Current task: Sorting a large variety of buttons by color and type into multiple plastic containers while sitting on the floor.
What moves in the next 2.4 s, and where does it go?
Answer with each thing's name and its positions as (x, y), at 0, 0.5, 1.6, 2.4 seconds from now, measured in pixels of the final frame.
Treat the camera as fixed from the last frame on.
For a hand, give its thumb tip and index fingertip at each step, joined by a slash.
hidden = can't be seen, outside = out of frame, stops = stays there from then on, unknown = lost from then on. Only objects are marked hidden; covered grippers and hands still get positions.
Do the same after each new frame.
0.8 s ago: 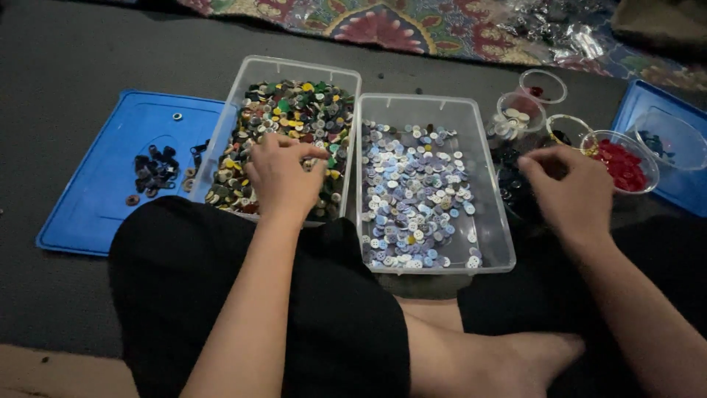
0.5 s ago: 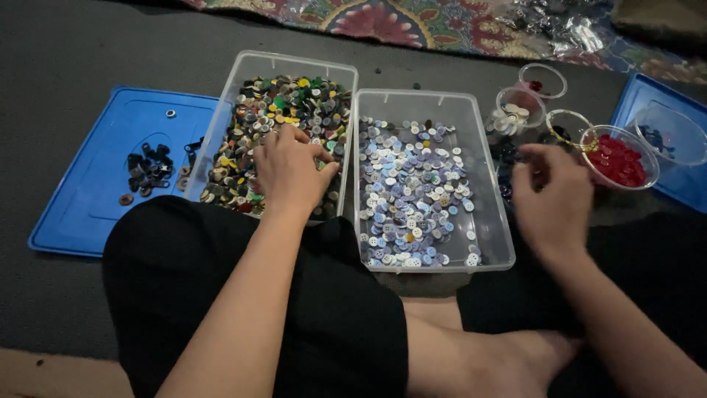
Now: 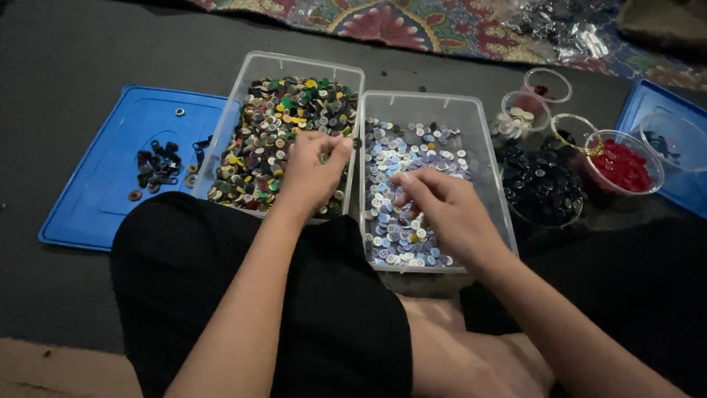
left hand: (349, 144)/(348, 155) (395, 156)/(377, 156) (303, 164)/(307, 147) (308, 128)/(306, 121)
right hand: (406, 178)/(394, 185) (403, 164)/(386, 169) (591, 164)/(583, 164) (402, 228)/(397, 234)

